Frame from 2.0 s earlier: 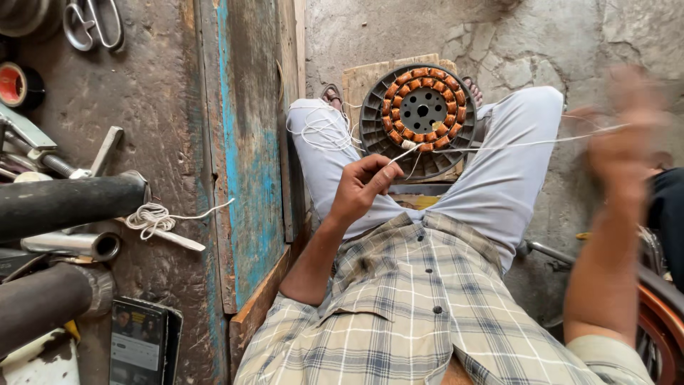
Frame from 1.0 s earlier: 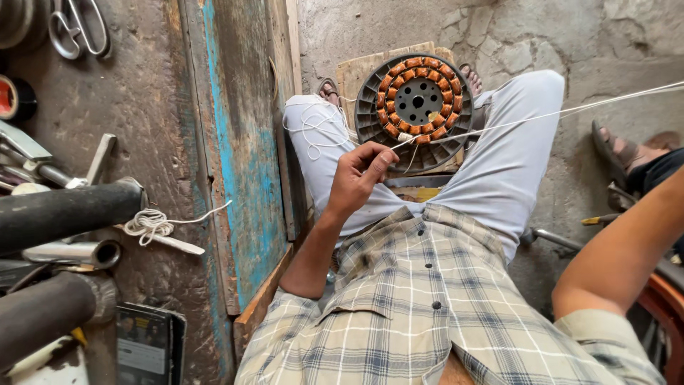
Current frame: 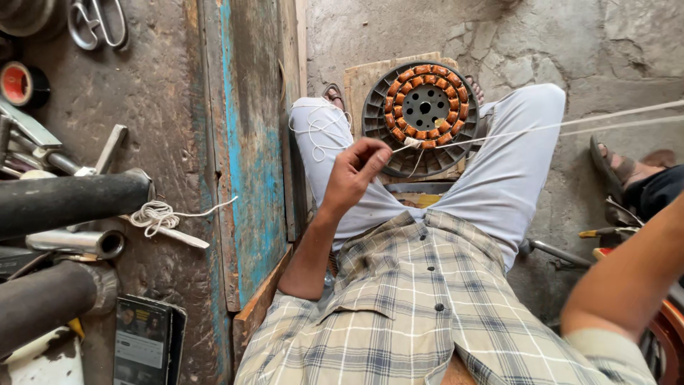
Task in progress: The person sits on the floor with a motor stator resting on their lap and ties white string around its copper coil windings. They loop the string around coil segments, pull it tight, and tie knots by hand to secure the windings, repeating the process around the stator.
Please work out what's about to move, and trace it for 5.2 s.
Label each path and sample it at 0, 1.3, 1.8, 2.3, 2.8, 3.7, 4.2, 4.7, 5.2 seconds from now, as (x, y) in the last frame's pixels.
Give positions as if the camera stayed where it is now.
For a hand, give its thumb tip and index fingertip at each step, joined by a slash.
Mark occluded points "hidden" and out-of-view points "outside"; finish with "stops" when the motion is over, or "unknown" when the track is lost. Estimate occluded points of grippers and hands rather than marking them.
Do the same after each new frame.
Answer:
long white string: (449, 144) (445, 140) (444, 140) (447, 149) (453, 152) (400, 165) (407, 148) (424, 131) (428, 107)
left hand: (384, 155)/(388, 156) (381, 145)/(384, 139) (380, 144)/(382, 139) (378, 147)/(383, 144) (381, 154)/(384, 150) (368, 172)/(375, 161) (368, 111)/(365, 87) (402, 155)/(408, 127) (415, 153)/(407, 134)
right hand: (588, 152)/(591, 134) (509, 131)/(525, 103) (576, 111)/(587, 99) (597, 124)/(606, 110) (612, 139)/(628, 116) (445, 165)/(454, 149) (416, 163)/(419, 157) (420, 169)/(426, 164) (429, 136)/(435, 131)

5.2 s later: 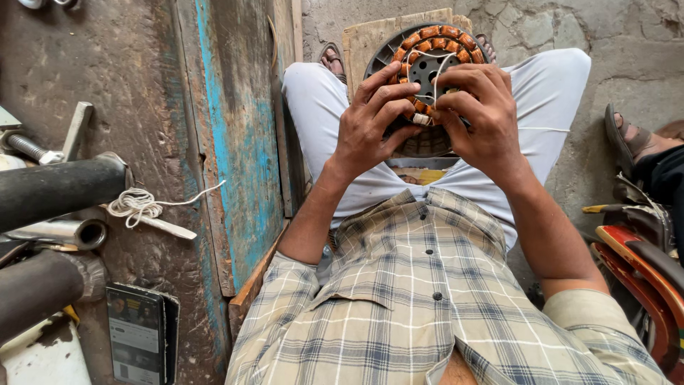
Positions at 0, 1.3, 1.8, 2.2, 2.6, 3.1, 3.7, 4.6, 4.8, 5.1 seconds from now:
long white string: (438, 77) (496, 127) (469, 118) (437, 130) (436, 132) (428, 130) (457, 162) (417, 74) (417, 83) (401, 97)
left hand: (419, 128)/(413, 107) (429, 129)/(431, 116) (431, 125)/(433, 112) (431, 122)/(433, 109) (426, 124)/(432, 107) (413, 115)/(421, 99) (419, 174)/(416, 169) (279, 79)/(282, 74) (386, 138)/(373, 96) (301, 94)/(318, 109)
right hand: (436, 110)/(443, 105) (582, 145)/(608, 124) (479, 151)/(493, 122) (445, 186)/(436, 181) (472, 158)/(454, 180) (434, 183)/(430, 190) (504, 162)/(499, 155) (555, 81)/(560, 75) (461, 134)/(460, 125) (487, 107)/(493, 97)

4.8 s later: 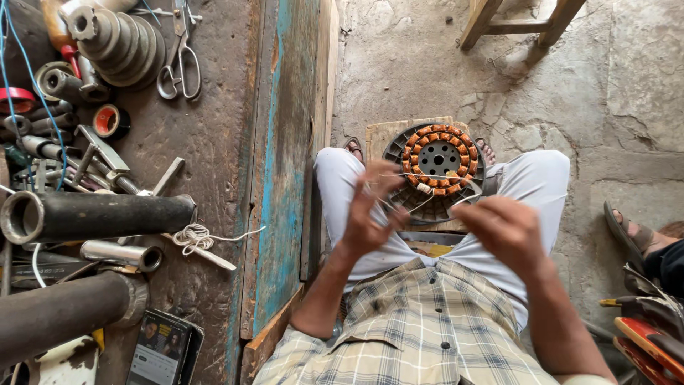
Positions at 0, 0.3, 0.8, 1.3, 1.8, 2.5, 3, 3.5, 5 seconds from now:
long white string: (427, 176) (414, 186) (410, 201) (426, 181) (419, 195) (407, 181) (399, 195) (417, 206) (419, 192)
left hand: (402, 219)/(391, 184) (331, 179)/(343, 192) (425, 235)/(432, 220) (399, 198)/(402, 181) (359, 189)/(365, 185) (307, 167)/(308, 165) (341, 181)/(351, 187) (382, 201)/(387, 198) (372, 203)/(356, 179)
right hand: (468, 221)/(467, 212) (489, 198)/(493, 190) (442, 225)/(447, 214) (444, 221)/(447, 214) (481, 211)/(485, 201) (496, 199)/(501, 192) (459, 211)/(464, 203) (452, 218)/(453, 209) (457, 221)/(458, 212)

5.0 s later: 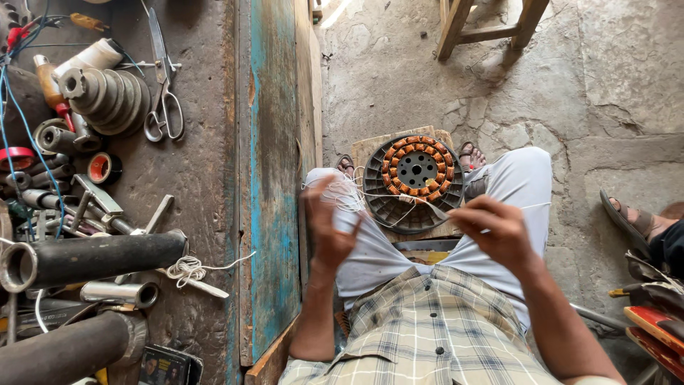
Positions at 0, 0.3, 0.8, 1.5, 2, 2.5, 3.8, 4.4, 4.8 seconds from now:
long white string: (411, 199) (409, 217) (414, 237) (416, 227) (334, 192) (377, 204) (342, 196) stops
left hand: (367, 214)/(349, 193) (372, 220)/(378, 219) (408, 243)/(408, 234) (393, 229)/(397, 226) (421, 252)/(418, 230) (332, 199)/(318, 187) (440, 243)/(441, 232) (433, 244)/(431, 232) (429, 246)/(429, 233)
right hand: (453, 222)/(452, 213) (442, 222)/(442, 212) (432, 238)/(432, 227) (441, 233)/(444, 223) (423, 242)/(424, 231) (476, 211)/(477, 201) (462, 208)/(462, 193) (442, 234)/(440, 224) (443, 244)/(443, 234)

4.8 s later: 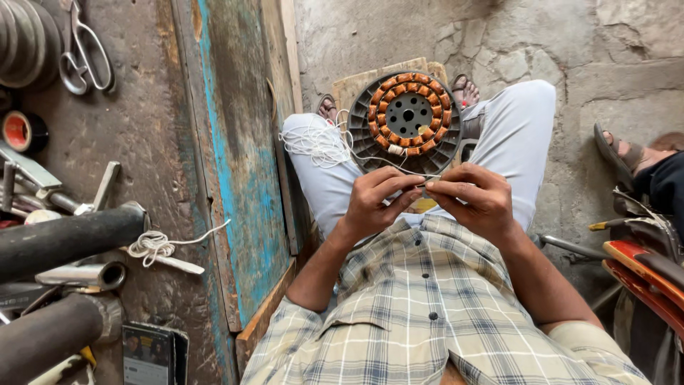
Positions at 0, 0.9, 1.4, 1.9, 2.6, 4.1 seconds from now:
long white string: (323, 143) (323, 142) (322, 142) (322, 143) (322, 143) (429, 166)
left hand: (418, 194)/(419, 181) (401, 165)/(398, 159) (410, 166)/(406, 161) (412, 163)/(406, 158) (419, 167)/(418, 154) (420, 186)/(420, 176)
right hand: (432, 191)/(433, 182) (446, 140)/(454, 139) (450, 138)/(461, 138) (442, 143)/(453, 141) (422, 133)/(425, 126) (448, 211)/(441, 199)

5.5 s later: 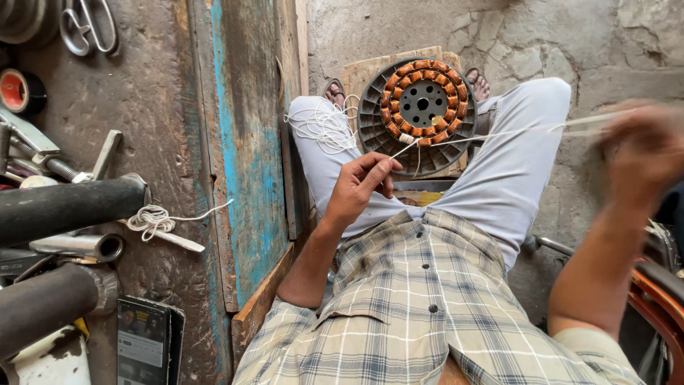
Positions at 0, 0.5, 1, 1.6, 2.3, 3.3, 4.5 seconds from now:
long white string: (449, 142) (442, 142) (409, 141) (445, 132) (451, 132) stops
left hand: (387, 166)/(398, 169) (391, 163)/(401, 166) (394, 158)/(403, 160) (399, 155)/(407, 157) (404, 150)/(411, 151) (405, 147)/(412, 149) (407, 147)/(416, 148)
right hand: (567, 136)/(550, 133) (533, 146)/(522, 150) (529, 138)/(512, 139) (597, 110)/(585, 115) (575, 104)/(604, 80) (609, 94)/(631, 72) (533, 120)/(556, 80)

